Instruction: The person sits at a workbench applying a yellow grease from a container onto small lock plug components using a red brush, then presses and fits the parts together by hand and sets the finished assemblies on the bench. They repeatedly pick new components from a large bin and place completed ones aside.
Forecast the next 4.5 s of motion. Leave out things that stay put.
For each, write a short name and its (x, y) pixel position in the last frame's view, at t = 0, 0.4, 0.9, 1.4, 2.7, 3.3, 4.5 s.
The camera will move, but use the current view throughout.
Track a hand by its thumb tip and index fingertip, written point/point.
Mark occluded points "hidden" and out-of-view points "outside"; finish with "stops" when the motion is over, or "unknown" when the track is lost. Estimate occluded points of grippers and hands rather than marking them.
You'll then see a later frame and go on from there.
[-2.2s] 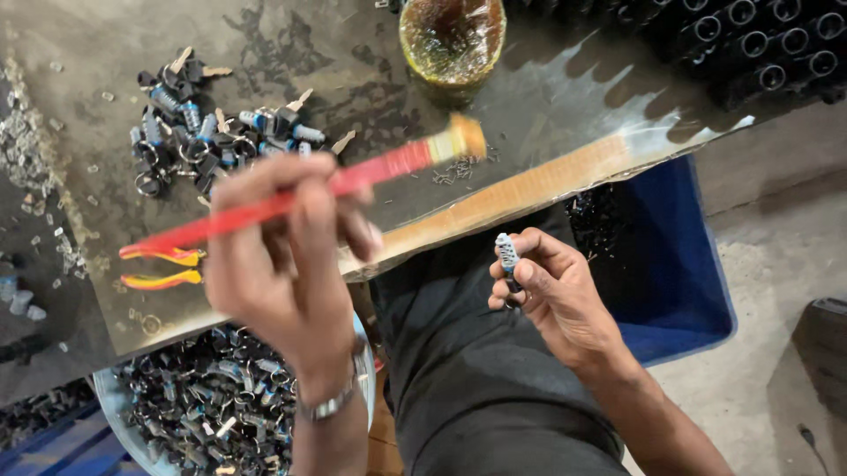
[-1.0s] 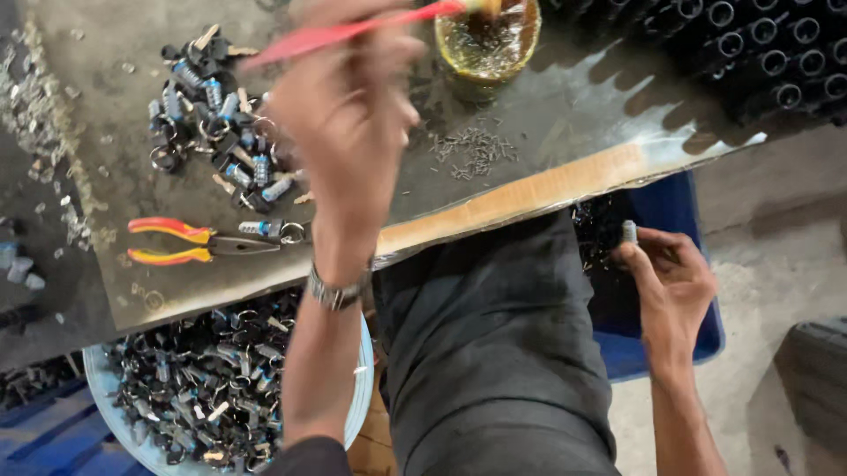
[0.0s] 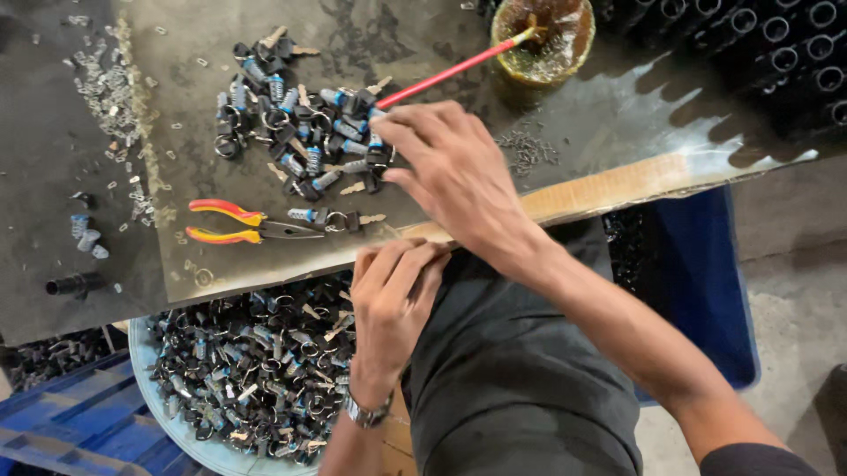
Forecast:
red-handled grease brush: (457, 69) (457, 69) (457, 69) (457, 69) (457, 69) (457, 69) (423, 149)
grey lock plug with keys: hidden (439, 174) (424, 174) (531, 276) (526, 285) (524, 285) (544, 263)
left hand: (442, 258)/(438, 249) (411, 263)/(411, 258) (403, 265)/(406, 261) (446, 286)/(441, 276) (507, 296)/(498, 283) (513, 292)/(506, 272) (395, 145)/(392, 140)
right hand: (390, 172)/(381, 126) (436, 194)/(441, 169) (415, 189)/(419, 160) (548, 267)/(511, 275) (522, 298)/(542, 278) (518, 312)/(538, 281) (556, 274)/(547, 257)

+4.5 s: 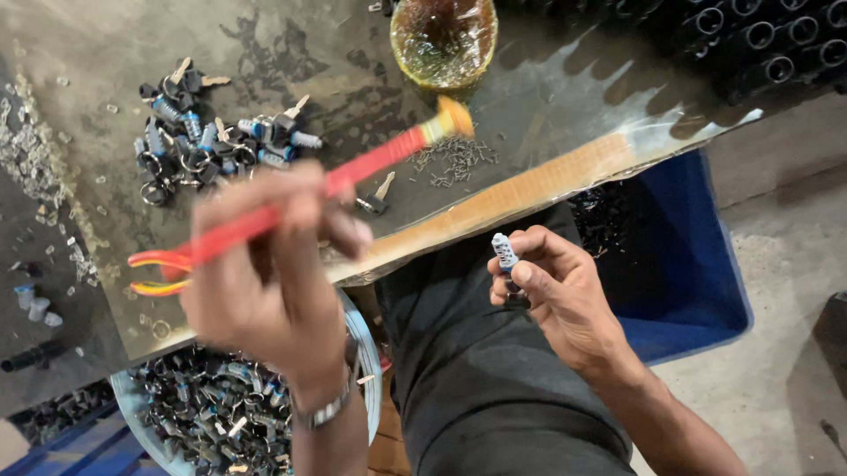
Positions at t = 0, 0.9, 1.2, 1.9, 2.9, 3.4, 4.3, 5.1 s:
red-handled grease brush: (324, 188) (389, 286) (304, 215) (341, 75) stops
grey lock plug with keys: (507, 258) (512, 259) (545, 253) hidden hidden hidden hidden hidden
grey lock plug with keys: (360, 202) (360, 202) (360, 202) (334, 206) (508, 270) (510, 270) (504, 293) (501, 291)
left hand: (291, 189)/(295, 179) (364, 295)/(368, 284) (259, 243)/(268, 227) (344, 216)/(337, 188) (423, 219)/(425, 191) (415, 229)/(410, 201) (485, 301)/(476, 290) (497, 300)/(479, 289)
right hand: (519, 268)/(509, 251) (526, 260)/(515, 252) (556, 266)/(553, 250) (512, 295)/(511, 270) (523, 274)/(500, 269) (515, 277)/(502, 271) (504, 313)/(517, 291) (506, 311)/(519, 292)

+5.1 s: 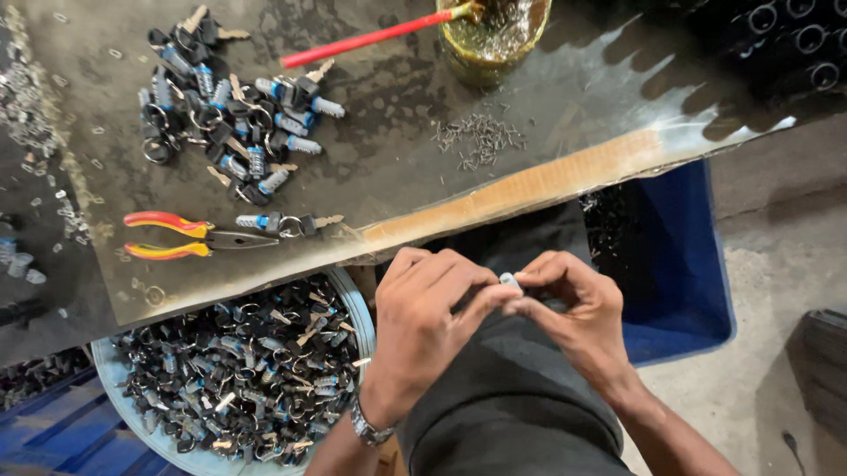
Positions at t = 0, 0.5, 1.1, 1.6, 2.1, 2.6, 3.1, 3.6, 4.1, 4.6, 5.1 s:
red-handled grease brush: (380, 36) (368, 36) (320, 128) (408, 260) (410, 257) (422, 258) (386, 248) (373, 22) stops
grey lock plug with keys: (510, 283) (510, 284) (514, 261) (516, 259) (515, 259) (518, 265) (517, 258) hidden hidden hidden hidden
grey lock plug with keys: (323, 106) (323, 106) (323, 106) (323, 106) (323, 106) (323, 106) (323, 106) (323, 106) (323, 107) (309, 89) (492, 274)
left hand: (509, 290)/(493, 278) (374, 34)/(373, 25) (320, 115)/(319, 106) (382, 265)/(380, 256) (391, 261)/(392, 253) (389, 258)/(387, 252) (358, 248)/(357, 241) (355, 88)/(327, 69) (315, 123)/(322, 98) (306, 110)/(300, 87) (454, 243)/(442, 207)
right hand: (510, 303)/(525, 285) (509, 297)/(521, 279) (520, 276)/(527, 261) (532, 267)/(525, 260) (527, 266)/(526, 259) (527, 266)/(530, 261) (529, 270)/(534, 262) (633, 317)/(627, 276) unknown

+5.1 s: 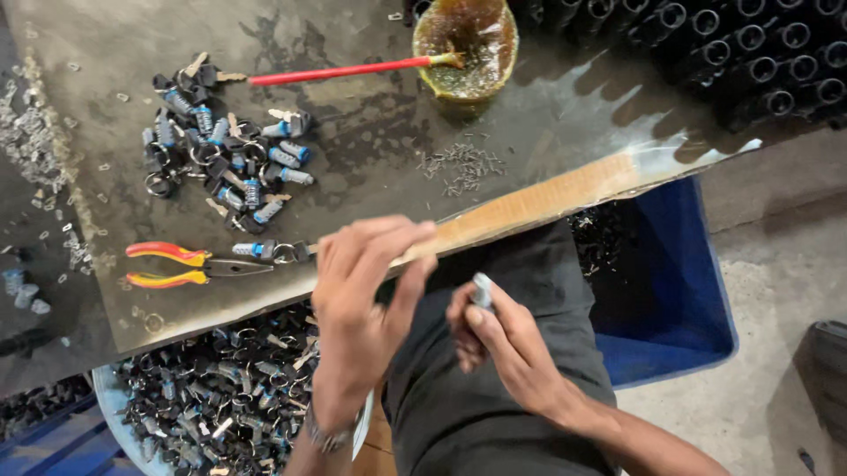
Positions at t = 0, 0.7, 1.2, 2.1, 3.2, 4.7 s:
red-handled grease brush: (355, 69) (355, 69) (355, 69) hidden (362, 56) (383, 307)
grey lock plug with keys: (482, 295) (493, 304) (492, 307) (493, 321) (506, 304) (519, 289)
left hand: (442, 266)/(428, 232) (441, 297)/(434, 285) (469, 305)/(461, 291) (472, 317)/(468, 302) (370, 53)/(356, 30) (377, 300)/(379, 291)
right hand: (467, 307)/(448, 308) (495, 316)/(481, 293) (492, 323)/(497, 302) (495, 334)/(501, 308) (502, 315)/(519, 294) (508, 302)/(535, 280)

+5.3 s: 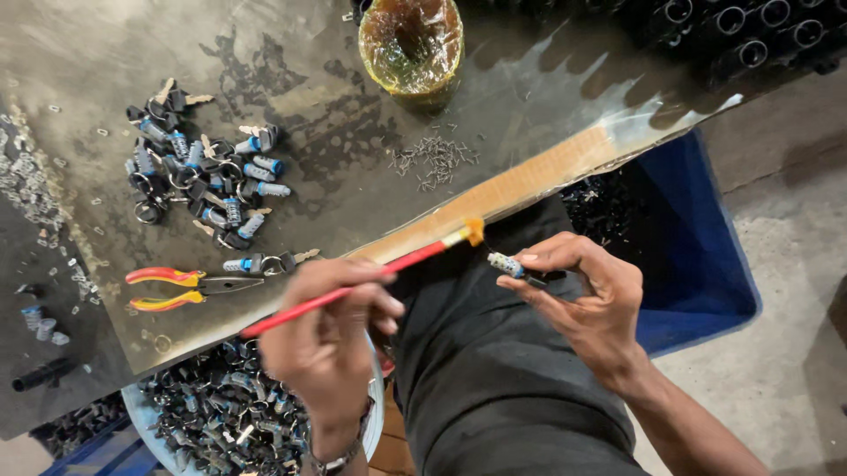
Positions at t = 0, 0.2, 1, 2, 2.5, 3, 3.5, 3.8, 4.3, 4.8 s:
red-handled grease brush: (364, 279) (265, 205) (311, 97) stops
grey lock plug with keys: (510, 267) (554, 248) hidden hidden hidden hidden hidden hidden hidden hidden
grey lock plug with keys: (270, 189) (270, 189) (270, 189) (354, 223) (442, 309) (489, 286) (491, 272) (483, 275) (485, 277) (479, 285)
grey lock plug with keys: (269, 164) (269, 164) (269, 164) (352, 179) stops
grey lock plug with keys: (258, 172) (258, 172) (258, 172) (349, 196) (345, 201) stops
left hand: (362, 279)/(366, 269) (278, 186)/(272, 180) (330, 208)/(295, 153) (356, 232)/(357, 204) (439, 290)/(424, 260) (444, 247)/(413, 203) (442, 254)/(413, 207) (437, 253)/(420, 217) (457, 291)/(453, 279) (469, 294)/(464, 283)
right hand: (507, 281)/(535, 264) (558, 262)/(585, 246) (528, 270)/(532, 246) (468, 299)/(463, 284) (454, 306)/(442, 289) (502, 283)/(473, 291) (511, 265)/(486, 279) (493, 282)/(483, 268) (503, 286)/(488, 275) (502, 295)/(494, 278)

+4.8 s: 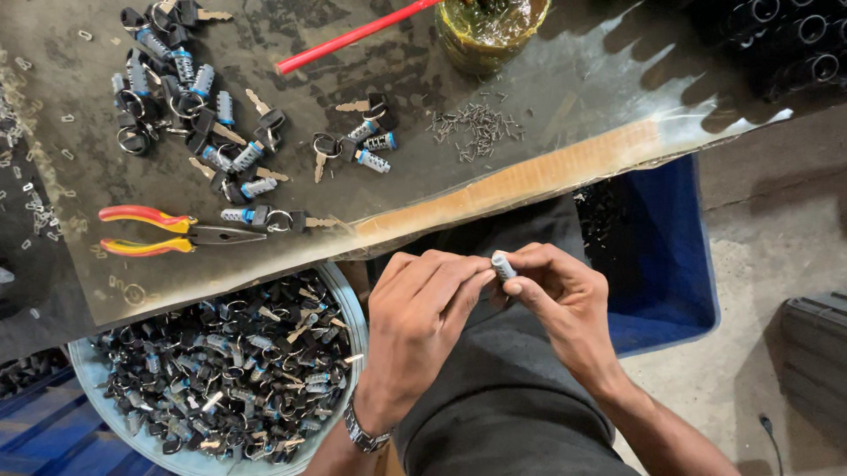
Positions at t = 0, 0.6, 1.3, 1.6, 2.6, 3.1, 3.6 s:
red-handled grease brush: (367, 32) (367, 32) (365, 39) (311, 163) (385, 305) (346, 253) hidden
grey lock plug with keys: (504, 268) (505, 277) (511, 251) (504, 268) (494, 287) (526, 271) hidden
left hand: (487, 277)/(483, 265) (473, 244)/(465, 232) (393, 30)/(379, 23) (356, 147)/(357, 146) (381, 307)/(382, 299) (349, 243)/(352, 241) unknown
right hand: (509, 282)/(502, 265) (506, 287)/(501, 268) (517, 263)/(511, 254) (519, 273)/(507, 273) (512, 283)/(505, 293) (539, 272)/(531, 272) (614, 172)/(622, 158)

